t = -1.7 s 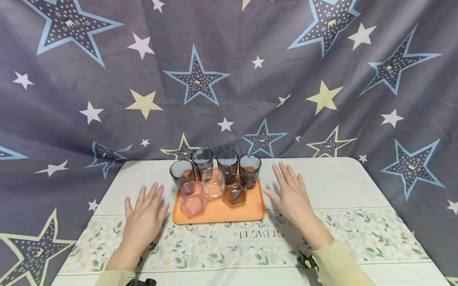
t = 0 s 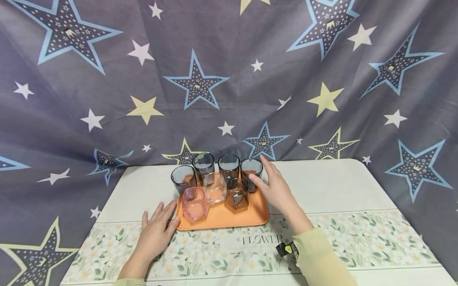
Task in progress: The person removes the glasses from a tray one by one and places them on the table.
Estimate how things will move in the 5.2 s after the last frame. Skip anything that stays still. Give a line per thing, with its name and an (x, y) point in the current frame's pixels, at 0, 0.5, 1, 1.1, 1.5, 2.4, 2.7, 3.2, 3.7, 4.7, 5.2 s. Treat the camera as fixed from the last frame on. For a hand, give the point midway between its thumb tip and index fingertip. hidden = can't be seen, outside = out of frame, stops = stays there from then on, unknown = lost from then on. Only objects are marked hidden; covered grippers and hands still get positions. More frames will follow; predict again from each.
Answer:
blue-gray glass tumbler: (250, 175) (250, 175) (251, 175) (251, 175) (251, 174) (261, 168) (267, 166) (273, 167) stops
right hand: (251, 164) (249, 164) (247, 166) (247, 166) (246, 167) (258, 160) (264, 159) (270, 160) stops

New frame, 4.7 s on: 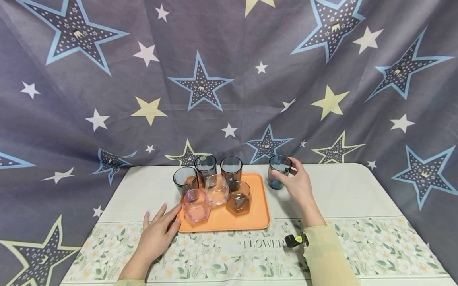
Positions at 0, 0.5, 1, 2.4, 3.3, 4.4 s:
blue-gray glass tumbler: (231, 172) (231, 172) (231, 172) (231, 172) (231, 172) (254, 163)
right hand: (276, 164) (276, 164) (279, 160) (226, 162) (225, 165) (251, 153)

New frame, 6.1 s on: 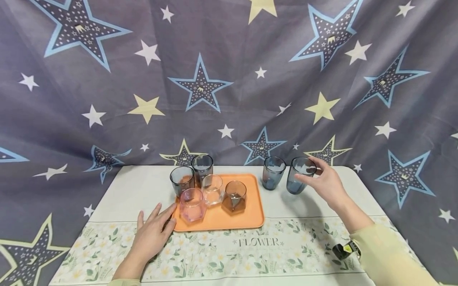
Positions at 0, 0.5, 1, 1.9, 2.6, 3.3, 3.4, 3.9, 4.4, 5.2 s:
right hand: (296, 164) (297, 164) (292, 165) (291, 165) (291, 165) (281, 151) (275, 149) (238, 151) (213, 157) (198, 160)

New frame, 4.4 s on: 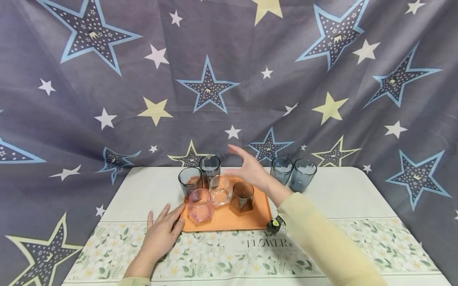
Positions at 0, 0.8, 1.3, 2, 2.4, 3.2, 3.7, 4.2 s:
blue-gray glass tumbler: (210, 169) (210, 169) (210, 169) (210, 170) (210, 170) (213, 168) (216, 162) (224, 155)
right hand: (220, 158) (205, 160) (204, 162) (204, 163) (204, 163) (206, 161) (211, 155) (217, 147)

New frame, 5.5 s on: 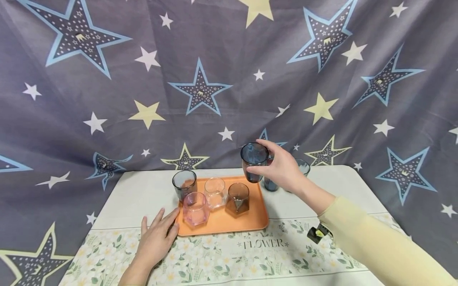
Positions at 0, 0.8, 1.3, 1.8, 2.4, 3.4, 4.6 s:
blue-gray glass tumbler: (254, 161) (285, 170) (303, 173) (315, 176) (323, 175) stops
right hand: (247, 154) (278, 160) (297, 162) (308, 164) (317, 163) stops

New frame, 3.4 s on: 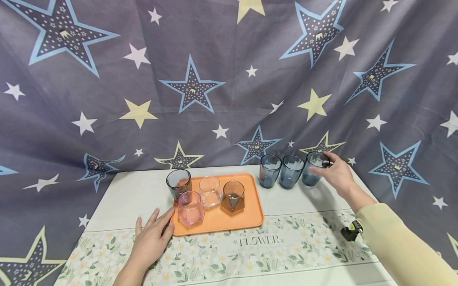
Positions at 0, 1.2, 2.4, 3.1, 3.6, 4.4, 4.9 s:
right hand: (310, 159) (310, 162) (304, 151) (265, 150) (238, 154) (205, 164) (190, 170)

